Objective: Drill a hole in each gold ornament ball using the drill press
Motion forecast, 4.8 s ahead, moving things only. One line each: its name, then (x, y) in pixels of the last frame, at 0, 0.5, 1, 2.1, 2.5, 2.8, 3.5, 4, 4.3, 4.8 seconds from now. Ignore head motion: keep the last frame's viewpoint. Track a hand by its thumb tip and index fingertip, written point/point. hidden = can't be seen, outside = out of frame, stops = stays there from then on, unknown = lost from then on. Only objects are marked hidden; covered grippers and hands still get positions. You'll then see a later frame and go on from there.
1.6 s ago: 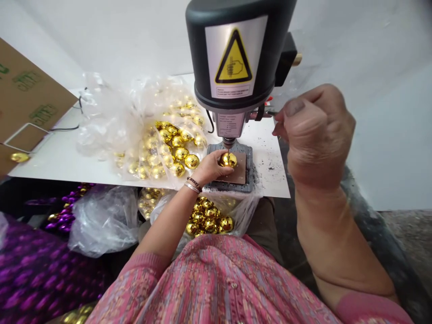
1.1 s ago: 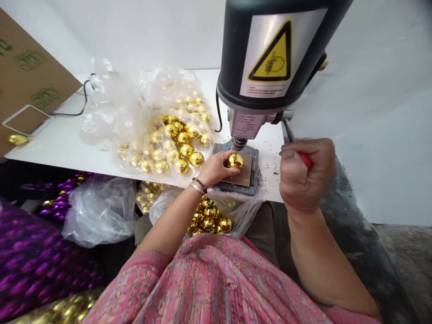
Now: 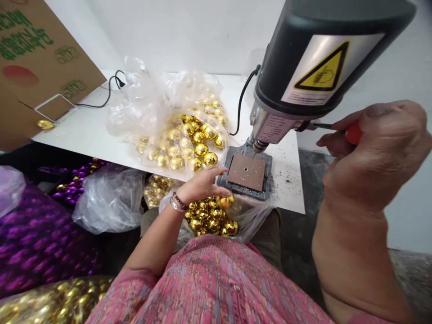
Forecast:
drill press feed lever with red grip: (348, 131) (347, 128) hidden (366, 132) (319, 164) (314, 161) (347, 123) (340, 127) stops
gold ornament ball: (211, 159) (216, 161) (235, 164) (247, 165) (248, 166) (248, 165) (224, 191) hidden hidden hidden
gold ornament ball: (201, 150) (201, 150) (201, 150) (201, 150) (201, 150) (201, 150) (201, 150) (206, 154) (225, 156) (245, 163)
left hand: (227, 190)/(229, 174) (217, 163)/(215, 159) (235, 163)/(238, 163) (248, 173)/(248, 160) (249, 174)/(248, 160) (249, 173)/(249, 161) (230, 191)/(230, 175) (209, 157)/(203, 154) (225, 156)/(224, 153) (246, 167)/(245, 162)

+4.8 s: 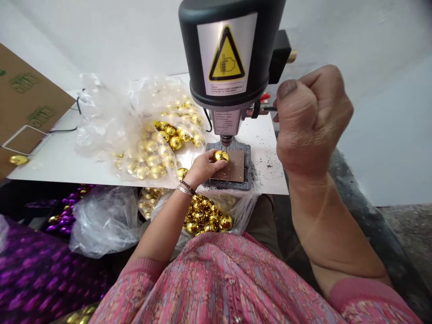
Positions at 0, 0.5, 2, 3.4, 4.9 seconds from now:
drill press feed lever with red grip: (278, 109) (291, 116) (290, 102) (281, 105) (275, 151)
gold ornament ball: (221, 158) (227, 159) (210, 202) hidden hidden
gold ornament ball: (182, 174) (182, 174) (182, 174) (214, 159) (227, 160)
left hand: (225, 162)/(224, 157) (230, 167)/(228, 154) (208, 183)/(207, 172) (217, 158)/(215, 149) (230, 168)/(229, 152)
right hand: (285, 75)/(287, 106) (276, 104)/(275, 121) (303, 60)/(290, 92) (285, 74)/(276, 109) (262, 149)/(260, 147)

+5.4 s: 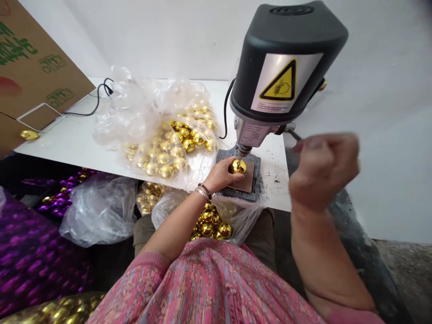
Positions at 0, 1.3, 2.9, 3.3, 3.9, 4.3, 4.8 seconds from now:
drill press feed lever with red grip: (301, 141) (308, 132) hidden hidden (300, 165) (293, 167) (316, 129)
gold ornament ball: hidden (215, 165) (231, 166) (237, 168) stops
left hand: (241, 176)/(241, 164) (220, 170)/(217, 168) (238, 174)/(234, 161) (238, 177)/(238, 162) (237, 177)/(239, 162) (239, 178)/(240, 162) (238, 181)/(237, 168)
right hand: (308, 141)/(297, 148) (322, 114)/(311, 132) unknown

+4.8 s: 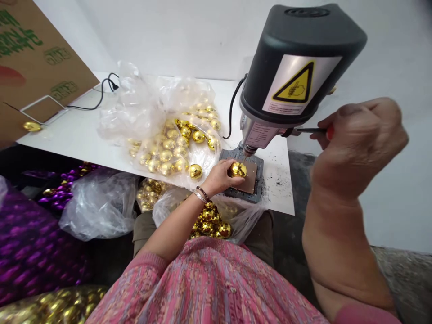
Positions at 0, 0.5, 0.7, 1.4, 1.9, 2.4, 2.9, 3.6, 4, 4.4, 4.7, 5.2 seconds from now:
drill press feed lever with red grip: (325, 131) (325, 134) (323, 134) (322, 131) (329, 126) (335, 140) (305, 168) (311, 140) (325, 135) (318, 144) (320, 147) (316, 151)
gold ornament ball: (195, 171) (196, 170) (196, 171) (225, 168) (237, 167) (240, 168) (241, 168) (241, 167) (217, 194) hidden hidden hidden
clear plastic bag of gold balls: (162, 124) (162, 124) (162, 124) (162, 124) (162, 124) (162, 124) (162, 124) (162, 124) (162, 124) (165, 129) (170, 130) (170, 132)
left hand: (241, 181)/(240, 168) (192, 173)/(202, 166) (190, 177)/(201, 166) (229, 170)/(227, 159) (240, 174)/(237, 161) (244, 177)/(241, 160) (241, 176)/(243, 163) (243, 176)/(242, 167) (218, 191)/(216, 174) (141, 155)/(135, 152) (168, 151)/(166, 149) (150, 160)/(141, 152)
right hand: (349, 110)/(325, 132) (347, 115)/(325, 130) (343, 115)/(330, 132) (339, 105)/(330, 127) (340, 91)/(337, 120) (322, 130)/(321, 143) (293, 165)/(289, 163) (325, 142)/(306, 150) (343, 115)/(321, 132) (328, 135)/(308, 141) (329, 137)/(312, 142) (326, 143)/(311, 146)

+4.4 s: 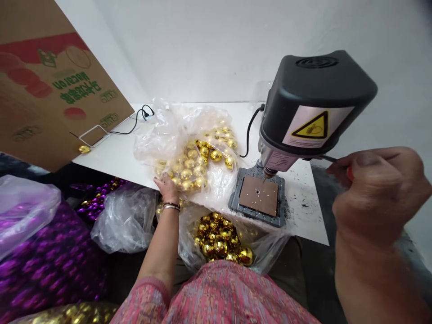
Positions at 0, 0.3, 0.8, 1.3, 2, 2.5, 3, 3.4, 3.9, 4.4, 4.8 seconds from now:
drill press feed lever with red grip: (346, 169) (349, 172) (345, 176) (341, 175) (361, 128) (353, 120) (354, 122) (374, 150) (340, 194) (329, 195) (351, 162)
gold ornament ball: hidden hidden (217, 181) (220, 179) (249, 186) (261, 183) (265, 187) (262, 187) stops
left hand: (165, 172)/(159, 169) (188, 169)/(187, 167) (172, 177)/(165, 170) (218, 186)/(218, 178) (242, 183)/(241, 180) (259, 188)/(254, 181) (261, 196)/(259, 180) (260, 197)/(259, 180) (261, 197)/(261, 181) (263, 197)/(263, 184) (263, 197)/(262, 186)
right hand: (356, 161)/(334, 165) (358, 163)/(339, 165) (355, 170)/(338, 170) (354, 168)/(334, 170) (394, 76)/(375, 114) (394, 61)/(383, 95) (387, 62)/(381, 98) (353, 129)/(370, 151) (326, 187)/(325, 185) (315, 194)/(311, 191) (363, 154)/(348, 163)

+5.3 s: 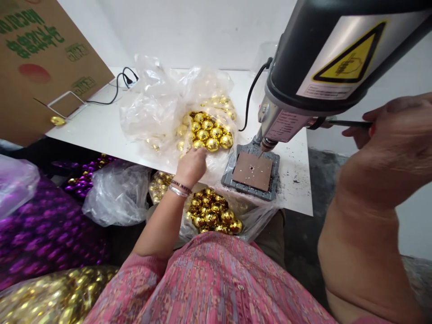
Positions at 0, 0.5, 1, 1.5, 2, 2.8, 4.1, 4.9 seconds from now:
drill press feed lever with red grip: (367, 126) (363, 127) (358, 130) (363, 123) (385, 121) (338, 165) (362, 133) (352, 130)
gold ornament ball: (205, 166) (210, 167) (226, 163) (244, 160) (255, 164) (255, 164) hidden hidden
gold ornament ball: (212, 144) (212, 144) (212, 144) (212, 144) (212, 144) (212, 144) (212, 142) (231, 161)
left hand: (203, 159)/(207, 156) (213, 165)/(211, 170) (226, 158)/(228, 154) (247, 162)/(244, 155) (254, 171)/(253, 158) (253, 172)/(255, 157) (211, 147)/(212, 138) (237, 167)/(233, 151)
right hand: (393, 110)/(368, 131) (381, 115)/(377, 129) (377, 116)/(363, 130) (386, 92)/(378, 118) (398, 93)/(382, 121) (323, 161)/(319, 156) (398, 110)/(359, 129) (377, 118)/(356, 132)

